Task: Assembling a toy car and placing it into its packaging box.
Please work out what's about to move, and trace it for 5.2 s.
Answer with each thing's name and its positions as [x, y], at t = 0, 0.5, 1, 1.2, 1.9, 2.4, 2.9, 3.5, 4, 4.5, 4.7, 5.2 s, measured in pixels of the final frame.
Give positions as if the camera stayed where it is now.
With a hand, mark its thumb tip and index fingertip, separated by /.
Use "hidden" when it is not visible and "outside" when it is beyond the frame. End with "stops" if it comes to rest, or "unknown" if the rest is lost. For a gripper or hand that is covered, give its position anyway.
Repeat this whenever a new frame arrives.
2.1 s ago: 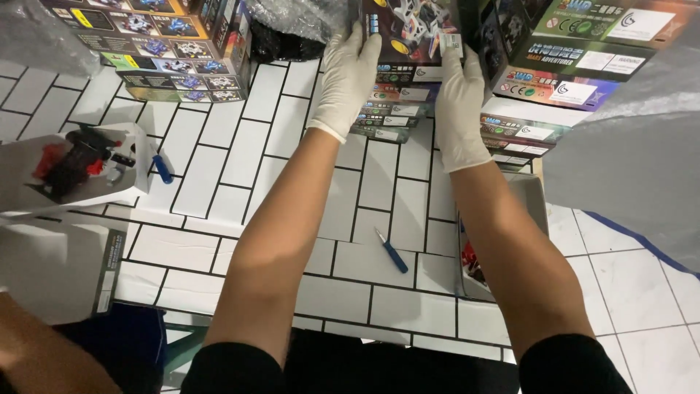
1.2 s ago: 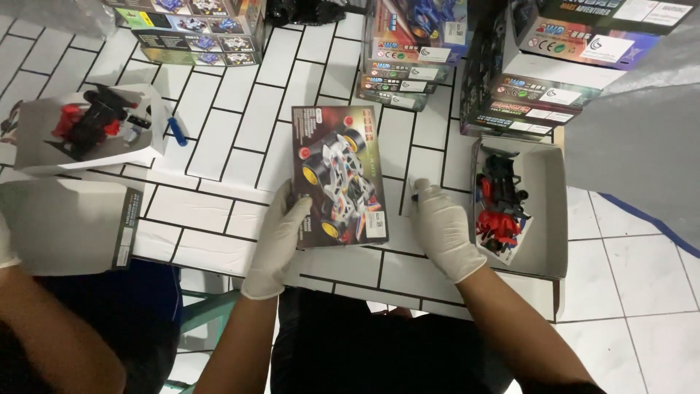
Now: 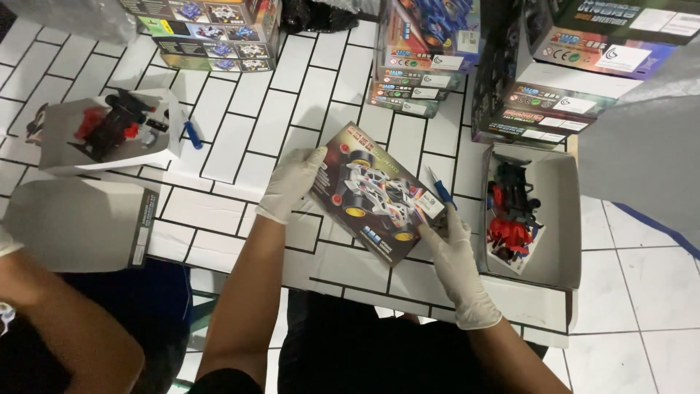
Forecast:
printed toy car box lid: [374, 194] [375, 212] [371, 216] [370, 207] [379, 130] [348, 126] [318, 146] [379, 226] [374, 223] [363, 236] [363, 236] hidden
grey cardboard box tray: hidden hidden hidden hidden [370, 224] [377, 228] [408, 187] [386, 185] [379, 187] [383, 196] stops
red toy car body shell: hidden hidden hidden hidden [348, 234] [348, 234] [382, 193] [358, 199] [357, 201] [360, 211] [358, 212] [373, 190]
black toy car chassis: hidden hidden hidden hidden [346, 241] [346, 241] [377, 202] [356, 210] [355, 210] [358, 220] [352, 221] [368, 198]
small red guide roller: hidden hidden hidden hidden [389, 222] [389, 222] [432, 182] [395, 178] [392, 184] [397, 196] hidden hidden
small red guide roller: hidden hidden hidden hidden [379, 265] [379, 265] [387, 243] [395, 221] [392, 223] [392, 237] stops
small red guide roller: hidden hidden hidden hidden [317, 205] [317, 205] [343, 158] [322, 181] [321, 182] [326, 185] [324, 185] [351, 142]
small red guide roller: hidden hidden hidden hidden [305, 244] [305, 244] [327, 203] hidden hidden hidden hidden [323, 181]
red toy car rear wing: hidden hidden hidden hidden [370, 239] [370, 239] [411, 201] [378, 197] [379, 200] [383, 212] [388, 210] [403, 205]
left hand: [337, 151]/[330, 164] [330, 190]/[317, 200] [323, 201]/[316, 206] [326, 193]/[322, 187] [319, 125]/[316, 102] [297, 139]/[282, 107] [312, 195]/[324, 164] [320, 197]/[316, 178] [318, 196]/[316, 178] [324, 194]/[309, 166] [322, 191]/[311, 172] [358, 213]/[335, 189]
right hand: [412, 223]/[443, 202] [421, 221]/[450, 193] [424, 222]/[449, 200] [433, 214]/[454, 193] [449, 182]/[469, 129] [441, 232]/[443, 212] [498, 200]/[483, 180] [444, 167]/[452, 157] [440, 183]/[443, 156] [404, 212]/[408, 177] [378, 232]/[373, 196] [387, 220]/[395, 185]

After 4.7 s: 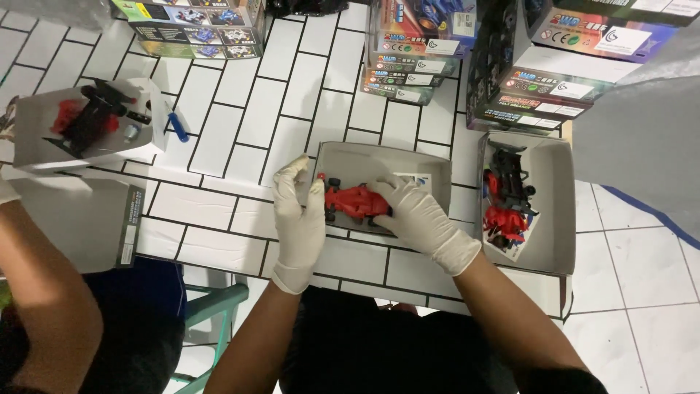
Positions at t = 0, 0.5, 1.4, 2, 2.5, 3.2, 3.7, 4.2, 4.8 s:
red toy car body shell: [355, 202] [372, 181] [345, 193] [347, 183] [347, 171] [370, 194] [356, 171] [345, 164] [363, 170]
black toy car chassis: [350, 212] [367, 189] [340, 198] [341, 189] [341, 175] [358, 186] [347, 173] [339, 168] [356, 172]
small red guide roller: [392, 228] [394, 228] [372, 231] [371, 230] [361, 228] [365, 223] [368, 219] [366, 209] [387, 200]
small red guide roller: [320, 176] [349, 131] [317, 152] [324, 136] [338, 125] [374, 161] [345, 122] [322, 116] [334, 135]
small red guide roller: hidden [320, 172] [295, 205] [297, 186] [302, 154] [330, 214] [313, 169] [296, 164] [323, 198]
red toy car rear wing: [387, 201] [403, 195] [379, 207] [378, 201] [374, 197] [395, 207] [384, 193] [373, 180] [395, 176]
left hand: [319, 183]/[308, 163] [358, 206]/[333, 180] [377, 188]/[362, 171] [380, 175]/[362, 170] [376, 175]/[363, 171] [394, 200]/[386, 186] [384, 178]/[375, 174] [381, 158]/[367, 156] [396, 156]/[372, 155]
right hand: [376, 223]/[370, 187] [386, 211]/[395, 175] [394, 187]/[391, 188] [395, 190]/[393, 185] [397, 197]/[395, 195] [396, 184]/[394, 186] [404, 190]/[400, 171] [399, 195]/[392, 178] [391, 199]/[388, 198]

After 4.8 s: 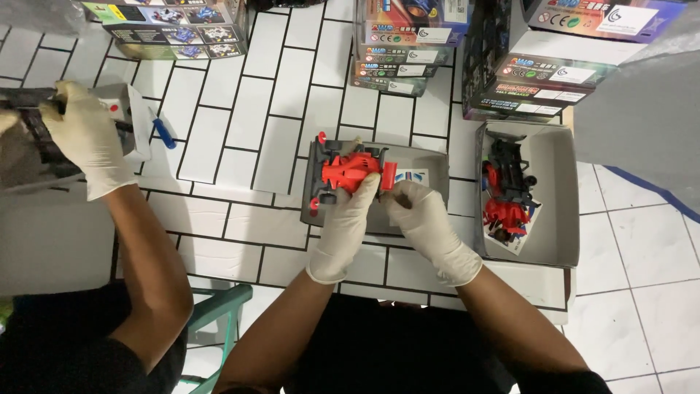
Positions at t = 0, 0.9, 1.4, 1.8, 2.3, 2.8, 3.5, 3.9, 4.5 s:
red toy car body shell: [354, 172] [354, 175] [382, 204] [382, 207] [377, 212] [373, 214] [352, 213] [353, 187] [371, 197]
black toy car chassis: [347, 175] [347, 179] [374, 204] [374, 207] [370, 214] [366, 215] [345, 217] [348, 192] [365, 198]
small red guide roller: [322, 137] [341, 122] [395, 155] [393, 161] [391, 168] [386, 166] hidden hidden hidden
small red guide roller: [314, 204] [306, 166] [359, 170] [362, 172] [359, 166] [358, 170] [337, 166] [320, 148] [348, 146]
red toy car rear wing: [388, 176] [380, 198] [395, 238] [395, 244] [389, 251] [383, 252] [357, 250] [363, 221] [372, 228]
left hand: [387, 157]/[364, 155] [386, 178]/[372, 171] [399, 222]/[391, 207] [396, 226]/[391, 202] [392, 228]/[390, 212] [387, 229]/[385, 216] [372, 218]/[363, 200] [366, 190]/[355, 174] [379, 164]/[370, 135]
right hand: [386, 199]/[383, 197] [408, 191]/[401, 174] [398, 153]/[395, 153] [393, 160]/[392, 161] [391, 170]/[389, 164] [388, 165]/[386, 161] [392, 189]/[385, 180] [372, 199]/[375, 176] [360, 214]/[356, 195]

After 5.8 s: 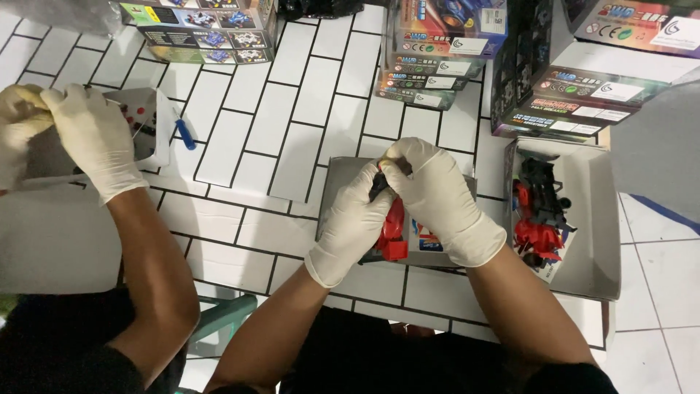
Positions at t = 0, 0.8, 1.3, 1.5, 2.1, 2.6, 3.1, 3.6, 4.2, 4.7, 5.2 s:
red toy car body shell: [393, 230] [390, 234] [358, 223] [356, 230] [367, 249] [364, 240] [367, 202] [371, 183] [362, 180] [364, 179] [351, 175]
black toy car chassis: [382, 213] [382, 223] [348, 228] [346, 235] [358, 248] [355, 241] [365, 208] [363, 195] [355, 194] [358, 192] [346, 185]
small red guide roller: [383, 162] [384, 170] [349, 169] [359, 172] [389, 190] [405, 181] hidden hidden hidden hidden hidden
red toy car rear wing: [395, 251] [392, 260] [354, 252] [348, 256] [353, 268] [353, 263] [367, 235] [385, 209] [381, 190] [388, 189] [374, 183]
left hand: [392, 186]/[394, 170] [395, 194]/[400, 175] [362, 189]/[364, 187] [378, 199]/[376, 203] [400, 217]/[391, 225] [390, 212]/[388, 220] [375, 171]/[373, 164] [364, 154]/[353, 150] [349, 158]/[353, 156] [349, 159]/[358, 156] [334, 153]/[338, 149]
right hand: [386, 164]/[387, 156] [397, 172]/[392, 166] [400, 209]/[400, 207] [401, 205]/[396, 201] [391, 196]/[384, 178] [403, 188]/[396, 172] [409, 205]/[406, 193] [385, 222]/[386, 199] [391, 209]/[401, 194] [382, 208]/[396, 201] [396, 199]/[402, 198]

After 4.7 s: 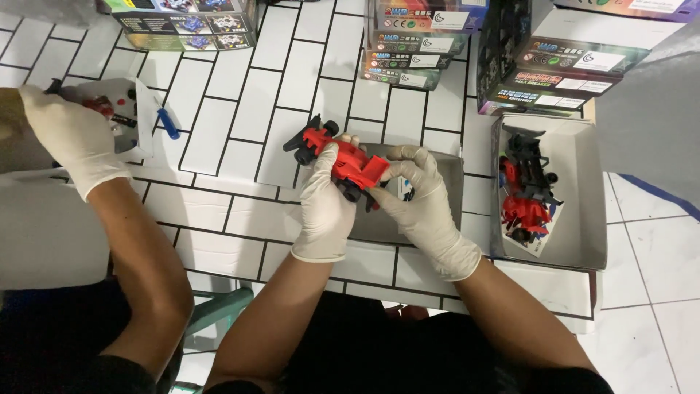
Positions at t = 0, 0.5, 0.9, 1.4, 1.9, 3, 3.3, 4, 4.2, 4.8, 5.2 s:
red toy car body shell: [350, 160] [337, 156] [342, 168] [356, 167] [388, 154] [374, 158] [374, 159] [373, 142] [393, 168] [399, 217] [399, 217]
black toy car chassis: [343, 173] [332, 166] [337, 183] [347, 188] [353, 181] [330, 186] [330, 186] [330, 186] [330, 186] [330, 186] [378, 180]
red toy car rear wing: [374, 170] [360, 164] [363, 186] [378, 192] [415, 173] [404, 185] [394, 192] [415, 170] [425, 196] hidden hidden
left hand: [333, 140]/[343, 137] [318, 135]/[322, 130] [328, 151]/[331, 146] [342, 144]/[348, 143] [351, 145]/[360, 147] [391, 148]/[397, 154] [394, 155]/[383, 158] [384, 154]/[383, 151] [398, 188]/[390, 181] [393, 206]/[401, 179] [368, 205]/[361, 161]
right hand: [369, 188]/[382, 180] [383, 178]/[389, 177] [386, 202]/[382, 179] [378, 198]/[367, 179] [413, 170]/[405, 162] [403, 177]/[401, 169] [391, 197]/[391, 182] [401, 182]/[400, 162] [422, 207]/[416, 192] [449, 203]/[445, 190] [420, 193]/[416, 182]

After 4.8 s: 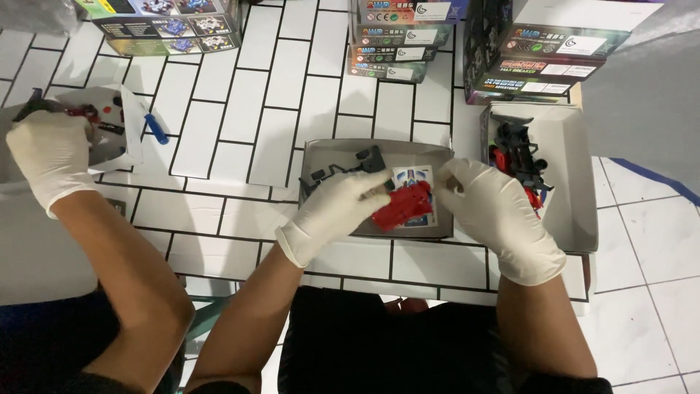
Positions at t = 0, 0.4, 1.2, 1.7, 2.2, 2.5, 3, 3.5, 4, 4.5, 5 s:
black toy car chassis: [350, 170] [367, 174] [372, 171] [367, 186] [369, 188] [368, 191] [360, 190] stops
left hand: [383, 200]/[390, 173] [359, 200]/[349, 157] [385, 175]/[377, 156] [368, 172]/[358, 163] [377, 171]/[365, 164] [384, 189]/[369, 162] [370, 163]/[372, 168] [360, 162]/[371, 167] [367, 171]/[377, 173] [373, 160]/[384, 158] [371, 159]/[381, 159]
right hand: [438, 194]/[434, 181] [409, 186]/[405, 175] [397, 153]/[398, 142] [384, 161]/[379, 146] [376, 162]/[375, 157] [376, 164]/[373, 157] [371, 164]/[368, 150] [369, 164]/[363, 150] [372, 174]/[368, 155] [374, 169]/[372, 151] [373, 166]/[371, 151]

